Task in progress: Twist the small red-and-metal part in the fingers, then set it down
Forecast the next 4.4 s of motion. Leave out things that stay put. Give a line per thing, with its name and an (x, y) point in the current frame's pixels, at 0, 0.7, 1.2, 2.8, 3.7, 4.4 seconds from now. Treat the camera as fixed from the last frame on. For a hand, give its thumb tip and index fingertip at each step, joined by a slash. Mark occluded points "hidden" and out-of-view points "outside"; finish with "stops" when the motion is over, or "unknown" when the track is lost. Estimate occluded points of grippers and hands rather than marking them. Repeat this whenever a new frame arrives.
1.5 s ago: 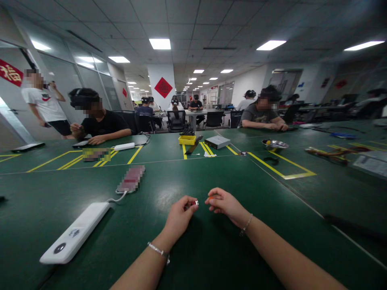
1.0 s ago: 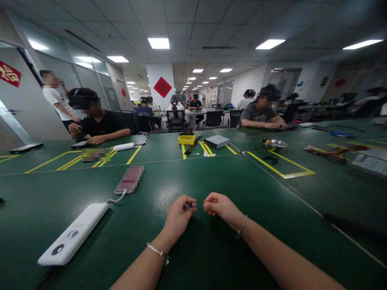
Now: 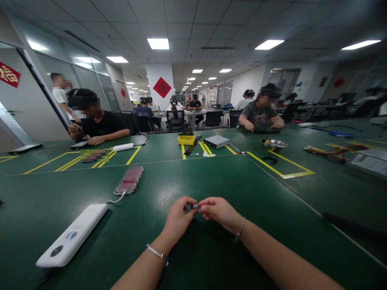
small black and silver metal part: (195, 206) (195, 205) (195, 205) (282, 188) (284, 195) hidden
small red plastic cap: (201, 205) (202, 204) (200, 205) hidden (282, 192) (282, 192)
left hand: (195, 209)/(197, 206) (195, 209)/(196, 205) (195, 209)/(196, 207) (190, 203)/(190, 199) (197, 216)/(200, 207) (198, 217)/(201, 209)
right hand: (201, 208)/(201, 207) (201, 207)/(203, 203) (200, 199)/(197, 203) (283, 190)/(281, 191) (249, 183)/(250, 178) (278, 190)/(279, 192)

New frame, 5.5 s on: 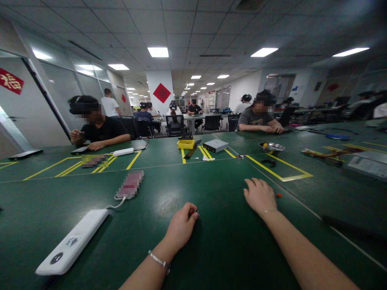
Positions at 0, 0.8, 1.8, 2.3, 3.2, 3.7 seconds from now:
small red plastic cap: (279, 195) hidden (204, 207) (201, 206) (198, 207) (195, 207)
right hand: (246, 190)/(245, 181) (251, 189)/(248, 190) (205, 206)/(204, 205) (201, 209)/(203, 206) (199, 208)/(201, 207) (197, 211)/(194, 205)

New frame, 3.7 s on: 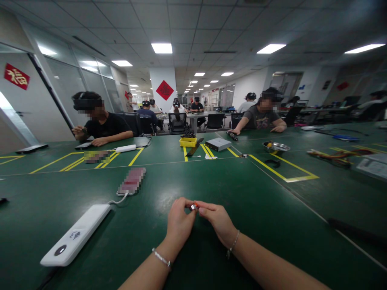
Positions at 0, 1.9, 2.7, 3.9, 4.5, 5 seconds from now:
small black and silver metal part: (193, 207) (286, 200) hidden (201, 212) (196, 209) (197, 207)
small red plastic cap: (197, 205) (285, 199) (285, 199) (285, 199) (248, 203) (208, 208)
left hand: (193, 208)/(193, 208) (194, 212)/(195, 204) (195, 215)/(195, 202) (199, 214)/(200, 212) (196, 213)/(196, 210) (196, 208)/(199, 206)
right hand: (199, 209)/(195, 202) (231, 191)/(227, 183) unknown

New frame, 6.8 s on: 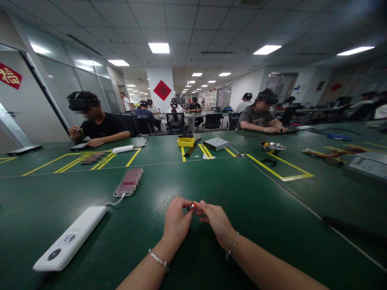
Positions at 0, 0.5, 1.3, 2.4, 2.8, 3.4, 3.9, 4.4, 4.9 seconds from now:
small black and silver metal part: (191, 207) (191, 208) (279, 189) (282, 196) (282, 196) hidden hidden hidden (197, 208)
small red plastic cap: (194, 205) (195, 206) hidden (282, 195) stops
left hand: (192, 208)/(193, 208) (191, 208)/(191, 209) (191, 211)/(191, 200) (193, 215)/(194, 197) (196, 219)/(197, 202) (196, 219)/(198, 205) (195, 219)/(199, 206) (197, 218)/(199, 206) (196, 213)/(198, 208)
right hand: (200, 201)/(193, 206) (196, 208)/(193, 205) (279, 186)/(277, 187) (206, 211)/(199, 200) (233, 191)/(231, 186) (282, 192)/(282, 191) (280, 194)/(279, 196) (246, 187)/(244, 188) (204, 207)/(201, 204)

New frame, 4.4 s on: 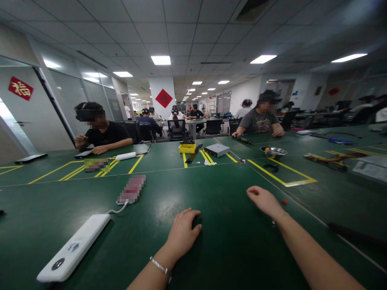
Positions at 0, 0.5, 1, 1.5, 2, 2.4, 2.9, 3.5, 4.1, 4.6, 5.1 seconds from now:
small black and silver metal part: hidden (200, 215) (195, 211) (194, 210) (196, 214) (198, 215) (199, 215) (197, 213) (198, 214) (195, 213) (206, 209)
small red plastic cap: (284, 201) (284, 201) (251, 203) (220, 204) (205, 216) (205, 214) (204, 215) (204, 215) (203, 213) (198, 211) (207, 207)
left hand: (200, 226)/(201, 214) (199, 221)/(200, 216) (193, 213)/(197, 210) (192, 212)/(197, 209) (197, 217)/(198, 210) (198, 218)/(198, 217) (197, 214)/(198, 218) (197, 215)/(198, 215) (197, 218)/(198, 216) (194, 217)/(196, 214) (198, 222)/(198, 211)
right hand: (249, 193)/(247, 195) (207, 215)/(203, 211) (276, 202)/(275, 203) (223, 208)/(218, 206) (204, 213)/(205, 216) (206, 219)/(206, 213) (205, 216)/(205, 213) (205, 218)/(205, 214) (203, 214)/(202, 211) (202, 210)/(197, 210) (210, 204)/(207, 202)

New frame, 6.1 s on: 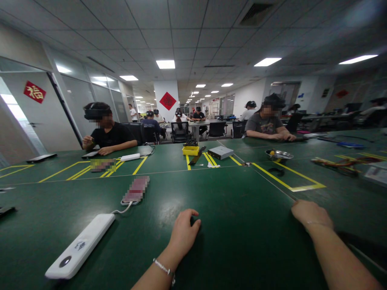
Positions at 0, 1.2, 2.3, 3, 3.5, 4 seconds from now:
left hand: (198, 221)/(198, 215) (201, 227)/(202, 214) (205, 229)/(204, 216) (201, 218)/(203, 214) (200, 216)/(202, 214) (198, 213)/(201, 217)
right hand: (297, 208)/(294, 208) (283, 199)/(292, 199) (231, 203)/(230, 207) (271, 201)/(274, 195) (269, 201)/(267, 203) (210, 222)/(209, 218)

